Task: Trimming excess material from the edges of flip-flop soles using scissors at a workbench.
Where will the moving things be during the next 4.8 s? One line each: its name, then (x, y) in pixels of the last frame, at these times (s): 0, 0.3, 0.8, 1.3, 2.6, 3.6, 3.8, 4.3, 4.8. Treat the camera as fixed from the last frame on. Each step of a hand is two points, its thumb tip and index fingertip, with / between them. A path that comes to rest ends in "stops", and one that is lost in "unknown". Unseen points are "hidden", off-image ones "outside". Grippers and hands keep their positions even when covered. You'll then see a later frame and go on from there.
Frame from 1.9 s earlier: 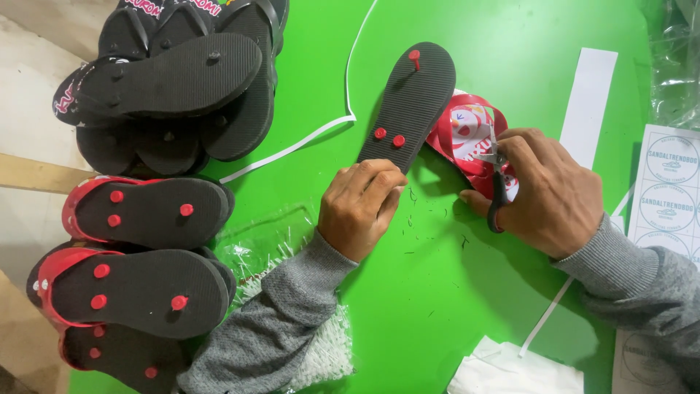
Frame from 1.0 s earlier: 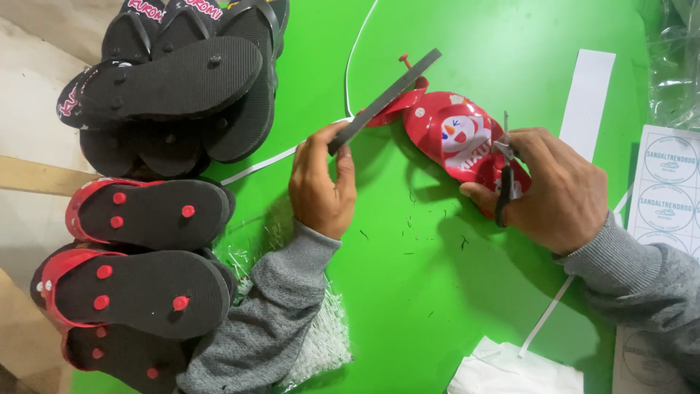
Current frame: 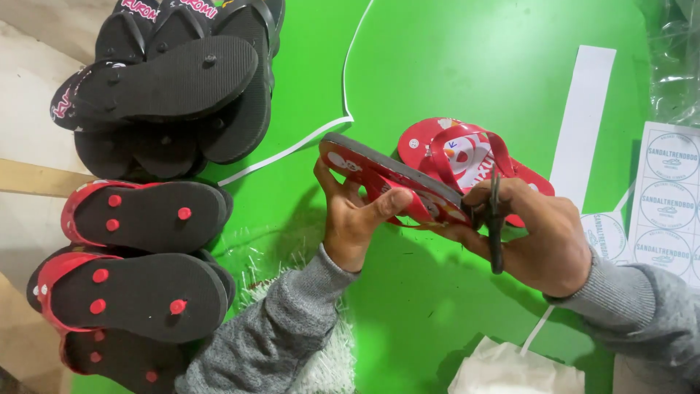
red snowman flip-flop with black sole: (396, 184) (386, 184) (388, 195) (395, 205) (401, 205) (402, 188) (392, 183) (389, 182) (395, 185)
black-handled scissors: (494, 217) (487, 204) (465, 217) (463, 215) (466, 211) (468, 245) stops
left hand: (399, 193)/(344, 147) (394, 189)/(360, 149) (399, 201)/(355, 148) (406, 209)/(369, 154) (412, 210)/(387, 163) (407, 226)/(392, 148) (398, 207)/(408, 167) (402, 212)/(393, 158) (407, 220)/(380, 158)
right hand: (452, 240)/(481, 201) (454, 246)/(478, 190) (459, 226)/(471, 206) (457, 227)/(465, 199) (456, 228)/(473, 200) (468, 239)/(464, 215) (443, 262)/(469, 222) (449, 264)/(472, 223) (442, 263)/(475, 232)

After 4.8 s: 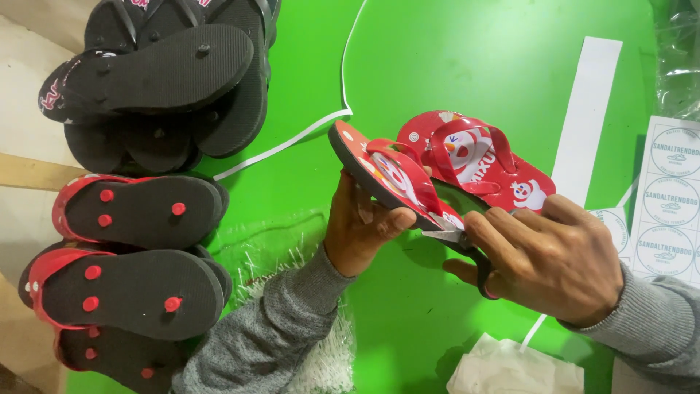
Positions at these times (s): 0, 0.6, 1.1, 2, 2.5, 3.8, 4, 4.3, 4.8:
red snowman flip-flop with black sole: (396, 181) (398, 182) (404, 187) (408, 190) (404, 190) (370, 159) (364, 151) stops
black-handled scissors: (465, 243) (465, 243) (465, 244) (466, 248) (467, 243) (473, 236) (472, 230) stops
left hand: (408, 217)/(381, 152) (411, 219)/(387, 155) (414, 224)/(391, 156) (419, 230)/(402, 157) (411, 225)/(409, 156) (404, 210)/(388, 152) (392, 198)/(385, 144) (395, 195)/(389, 149) (401, 199)/(384, 144)
right hand: (443, 261)/(478, 230) (438, 263)/(482, 236) (442, 260)/(483, 233) (442, 267)/(481, 237) (440, 267)/(480, 232) (445, 263)/(472, 217) (447, 248)/(477, 211) (457, 243)/(474, 216) (452, 244)/(474, 218)

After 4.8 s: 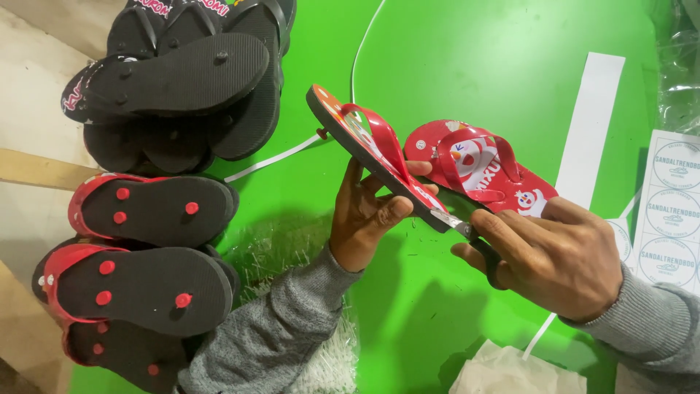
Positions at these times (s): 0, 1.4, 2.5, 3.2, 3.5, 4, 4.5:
red snowman flip-flop with black sole: (377, 156) (392, 167) (402, 174) (409, 178) (416, 181) (424, 190) (425, 192)
left hand: (408, 202)/(392, 150) (432, 225)/(388, 150) (443, 235)/(397, 161) (446, 244)/(406, 164) (451, 250)/(411, 166) (455, 257)/(420, 180) (458, 259)/(423, 185)
right hand: (456, 248)/(478, 223) (451, 263)/(472, 217) (443, 257)/(475, 220) (441, 259)/(474, 222) (438, 260)/(474, 222) (450, 256)/(478, 230) (459, 249)/(480, 230)

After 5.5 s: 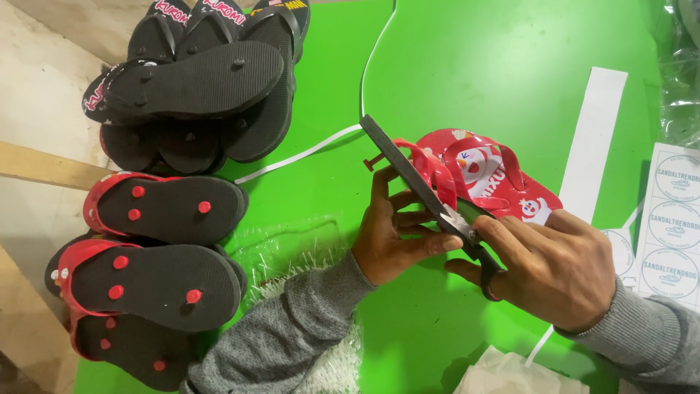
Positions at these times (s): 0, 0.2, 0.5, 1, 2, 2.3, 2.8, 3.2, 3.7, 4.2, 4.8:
red snowman flip-flop with black sole: (416, 178) (416, 178) (420, 180) (425, 185) (403, 177) (416, 164) (403, 151) (380, 128) stops
red snowman flip-flop with black sole: (487, 176) (487, 176) (487, 176) (487, 176) (487, 176) (487, 176) (487, 176) (481, 171) (488, 157) (441, 192) (412, 169)
black-handled scissors: (474, 242) (474, 242) (474, 243) (474, 244) (478, 243) (479, 241) (500, 219) (511, 198) (529, 185) (516, 218) (515, 224)
left hand: (454, 245)/(418, 171) (455, 244)/(418, 173) (458, 249)/(422, 173) (460, 255)/(427, 176) (413, 228)/(436, 170) (396, 208)/(425, 182) (377, 191)/(391, 165) (358, 161)/(353, 134) (379, 162)/(353, 130) (461, 241)/(439, 175) (426, 206)/(395, 156)
right hand: (446, 264)/(481, 230) (449, 263)/(482, 229) (445, 264)/(481, 228) (443, 269)/(481, 229) (440, 279)/(478, 230) (441, 269)/(480, 228) (460, 239)/(497, 202) (484, 230)/(515, 164) (493, 215)/(529, 160) (478, 261)/(477, 203) (473, 248)/(485, 211)

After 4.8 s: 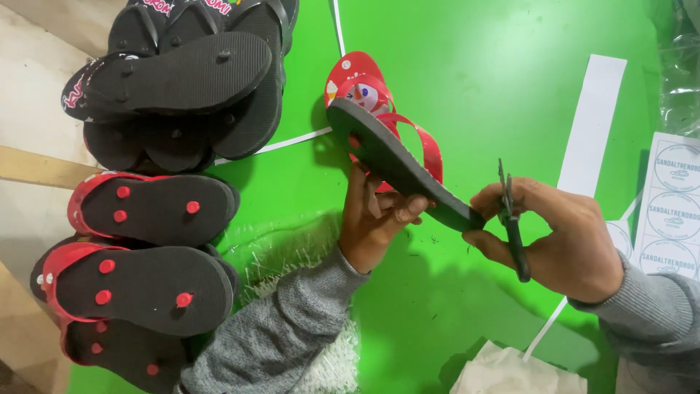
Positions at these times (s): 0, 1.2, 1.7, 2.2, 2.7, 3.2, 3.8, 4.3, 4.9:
red snowman flip-flop with black sole: (405, 164) (421, 168) (469, 154) (448, 150) (461, 149) stops
black-handled scissors: (511, 219) (566, 210) (557, 233) (535, 238) (536, 243) (541, 242) stops
left hand: (420, 201)/(388, 150) (451, 221)/(440, 177) (498, 197)/(481, 162) (480, 199)/(463, 151) (485, 196)/(478, 174) (486, 188)/(478, 169) (486, 194)/(483, 172) (486, 197)/(482, 177) (495, 199)/(490, 186)
right hand: (469, 244)/(480, 206) (529, 237)/(548, 176) (520, 259)/(549, 219) (518, 252)/(545, 229) (509, 264)/(548, 236) (511, 257)/(558, 246) (516, 253)/(560, 241) (513, 253)/(560, 236) (516, 255)/(566, 247)

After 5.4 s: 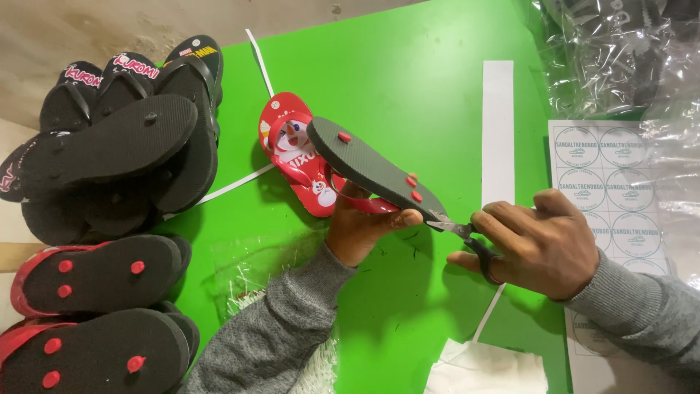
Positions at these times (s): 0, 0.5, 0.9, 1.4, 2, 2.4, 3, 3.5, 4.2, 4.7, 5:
red snowman flip-flop with black sole: (376, 172) (377, 178) (373, 175) (381, 180) (381, 181) (383, 183) (387, 185) (390, 188) stops
black-handled scissors: (466, 233) (465, 232) (476, 232) (465, 245) (465, 245) (466, 246) (465, 249) (464, 248) (466, 249) (463, 246) (460, 247)
left hand: (414, 215)/(405, 188) (419, 228)/(412, 192) (419, 220)/(408, 188) (424, 234)/(413, 199) (423, 231)/(415, 204) (426, 234)/(417, 208) (429, 241)/(422, 213) (431, 244)/(417, 206) (433, 246)/(419, 205) stops
right hand: (449, 257)/(486, 228) (470, 238)/(479, 215) (464, 248)/(473, 216) (458, 272)/(465, 233) (456, 280)/(467, 235) (456, 271)/(469, 240) (455, 278)/(470, 246) (456, 276)/(469, 244) (458, 265)/(471, 244) (459, 262)/(468, 238) (448, 273)/(466, 235)

